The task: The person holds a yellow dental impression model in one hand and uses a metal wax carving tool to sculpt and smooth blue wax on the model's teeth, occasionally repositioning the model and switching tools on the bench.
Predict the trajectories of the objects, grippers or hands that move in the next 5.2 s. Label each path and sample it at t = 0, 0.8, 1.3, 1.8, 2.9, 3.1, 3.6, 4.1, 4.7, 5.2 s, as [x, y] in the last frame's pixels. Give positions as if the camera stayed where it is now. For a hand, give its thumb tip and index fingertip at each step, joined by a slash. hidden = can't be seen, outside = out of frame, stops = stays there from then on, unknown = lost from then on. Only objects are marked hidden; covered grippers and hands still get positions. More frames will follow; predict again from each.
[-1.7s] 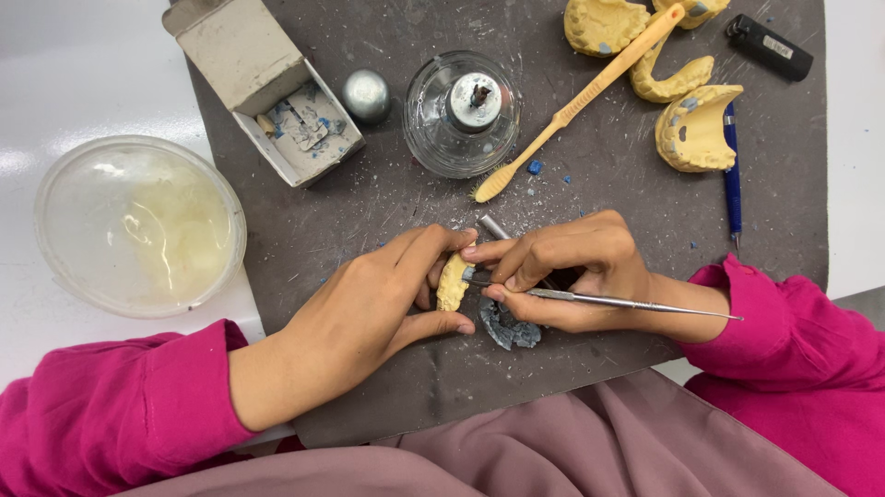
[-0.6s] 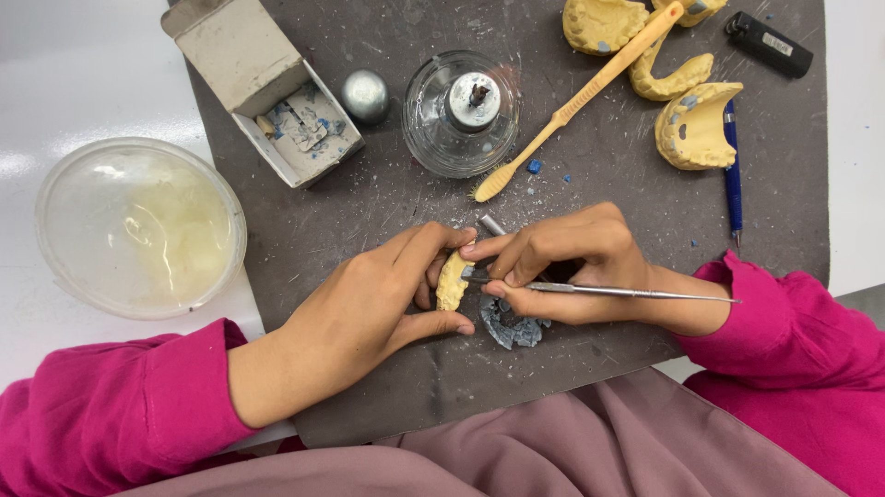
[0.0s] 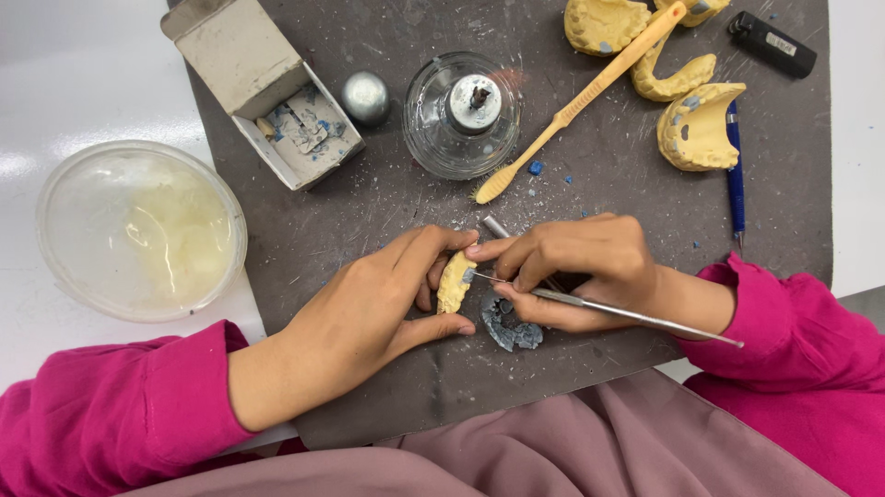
metal wax carving tool: [608, 309] [605, 333] [590, 350] [591, 356] [632, 317] [621, 305] [608, 323] [602, 323] [600, 327] [592, 341]
left hand: [470, 334]/[466, 239] [472, 335]/[469, 241] [473, 336]/[470, 242] [472, 334]/[470, 240] [450, 313]/[473, 235] [445, 306]/[472, 247] [461, 296]/[469, 251] stops
right hand: [508, 293]/[530, 289] [506, 298]/[531, 299] [509, 298]/[537, 305] [508, 300]/[534, 305] [513, 284]/[538, 288] [511, 267]/[529, 262] [498, 287]/[521, 284] [494, 295]/[517, 292] stops

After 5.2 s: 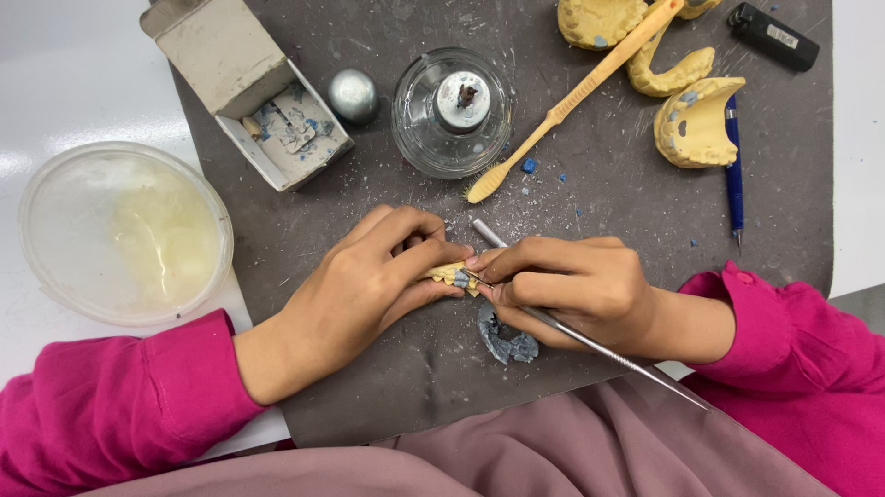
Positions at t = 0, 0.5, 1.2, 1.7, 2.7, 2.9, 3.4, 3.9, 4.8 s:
yellow dental model with blue wax tooth: [454, 276] [452, 272] [451, 271] [453, 272] [440, 283] [437, 276] [446, 274] [466, 242] [466, 245]
metal wax carving tool: [588, 341] [601, 338] [608, 333] [600, 333] [613, 354] [600, 342] [602, 278] [686, 221] [659, 287]
left hand: [453, 295]/[461, 250] [452, 294]/[472, 237] [451, 295]/[469, 235] [455, 295]/[473, 235] [444, 295]/[451, 251] [447, 293]/[456, 238] [466, 315]/[451, 240] [467, 283]/[440, 224] [462, 274]/[439, 229]
right hand: [495, 297]/[508, 292] [495, 293]/[512, 289] [499, 298]/[518, 292] [495, 297]/[505, 291] [499, 299]/[529, 308] [489, 293]/[513, 299] [505, 276]/[502, 262] [523, 248]/[574, 214] [502, 256]/[539, 246]

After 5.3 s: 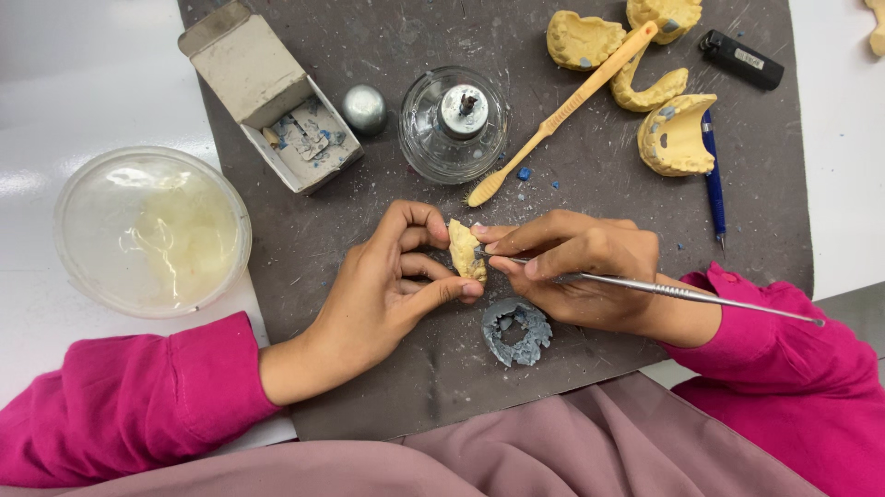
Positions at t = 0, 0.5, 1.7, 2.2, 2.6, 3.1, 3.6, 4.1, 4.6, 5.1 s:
metal wax carving tool: [650, 287] [650, 286] [643, 291] [649, 272] [656, 261] [645, 271] [651, 284] [651, 276] [648, 279] [649, 288]
left hand: [465, 281]/[439, 239] [464, 281]/[441, 234] [461, 276]/[445, 229] [460, 275]/[457, 229] [457, 267]/[466, 224] [461, 272]/[464, 227] [460, 271]/[465, 224] [462, 271]/[463, 224] [461, 267]/[462, 224] [455, 261]/[470, 225]

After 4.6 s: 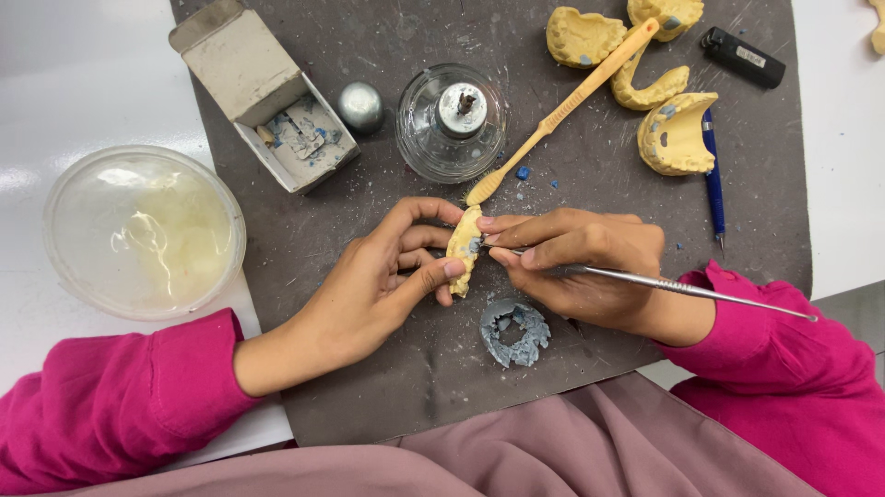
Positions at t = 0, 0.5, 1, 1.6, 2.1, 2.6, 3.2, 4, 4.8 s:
yellow dental model with blue wax tooth: [465, 250] [464, 254] [462, 261] [441, 253] [441, 276] stops
metal wax carving tool: [647, 280] [648, 289] [656, 282] [625, 222] [640, 275] [636, 293] [635, 296] [638, 290] [642, 285]
left hand: [459, 267]/[460, 223] [453, 261]/[468, 224] [448, 252]/[473, 230] [451, 242]/[488, 239] [469, 294]/[484, 257] stops
right hand: [499, 257]/[532, 251] [495, 260]/[528, 254] [500, 257]/[533, 245] [508, 255]/[525, 239] [508, 279]/[537, 270] [503, 290]/[522, 274] [501, 291]/[520, 278] [502, 284]/[525, 274] [503, 279]/[531, 273]

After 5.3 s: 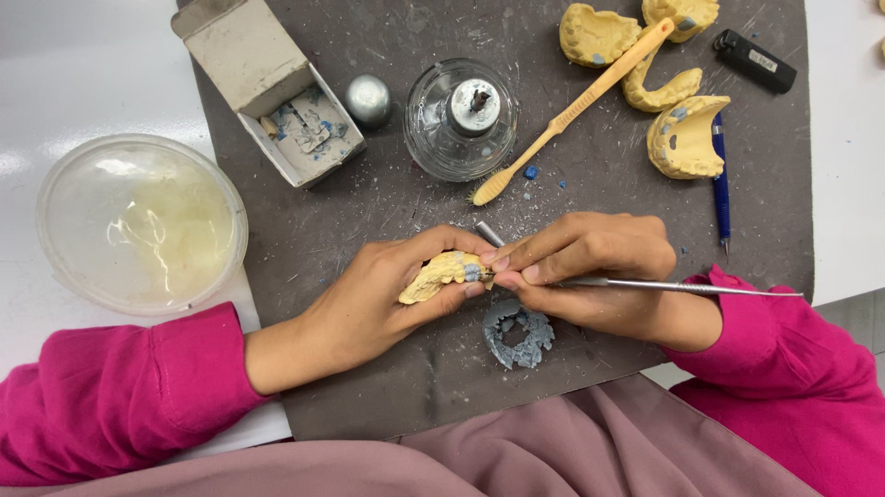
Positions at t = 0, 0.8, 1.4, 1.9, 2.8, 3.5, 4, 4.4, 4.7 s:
metal wax carving tool: [644, 284] [637, 304] [637, 301] [639, 293] [634, 257] [645, 287] [642, 302] [643, 299] [648, 295]

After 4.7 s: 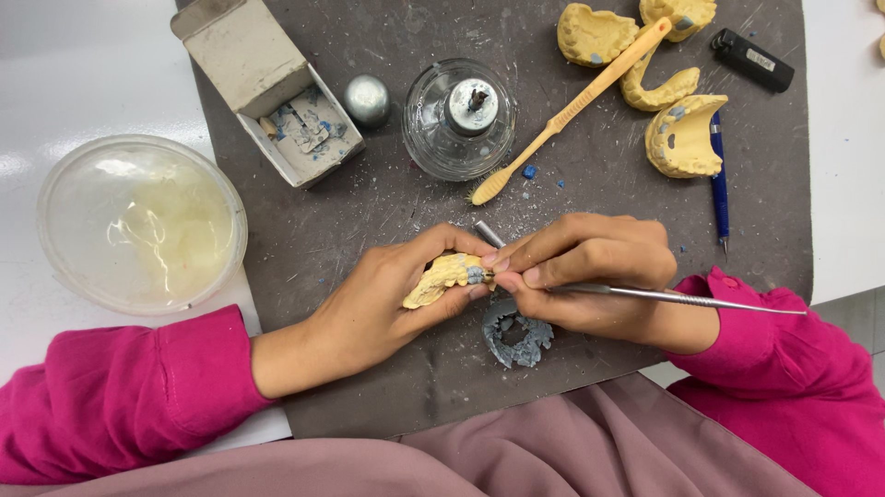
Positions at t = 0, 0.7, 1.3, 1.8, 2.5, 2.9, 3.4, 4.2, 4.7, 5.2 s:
metal wax carving tool: [646, 294] [644, 301] [644, 298] [641, 276] [622, 245] [606, 319] [595, 336] [590, 338] [592, 337] [588, 347]
left hand: [475, 297]/[483, 254] [475, 293]/[483, 255] [476, 295]/[485, 259] [477, 299]/[486, 264] [456, 252]/[491, 245] [451, 249]/[467, 277] [460, 250]/[460, 289] [458, 245]/[461, 290] [458, 243]/[461, 289] [455, 242]/[459, 281]
right hand: [501, 275]/[536, 273] [500, 278]/[527, 274] [503, 281]/[531, 280] [505, 276]/[535, 271] [530, 284]/[552, 253] [509, 312]/[531, 293] [497, 319]/[520, 315] [501, 324]/[511, 314] [502, 323]/[508, 314] [501, 325]/[516, 319]

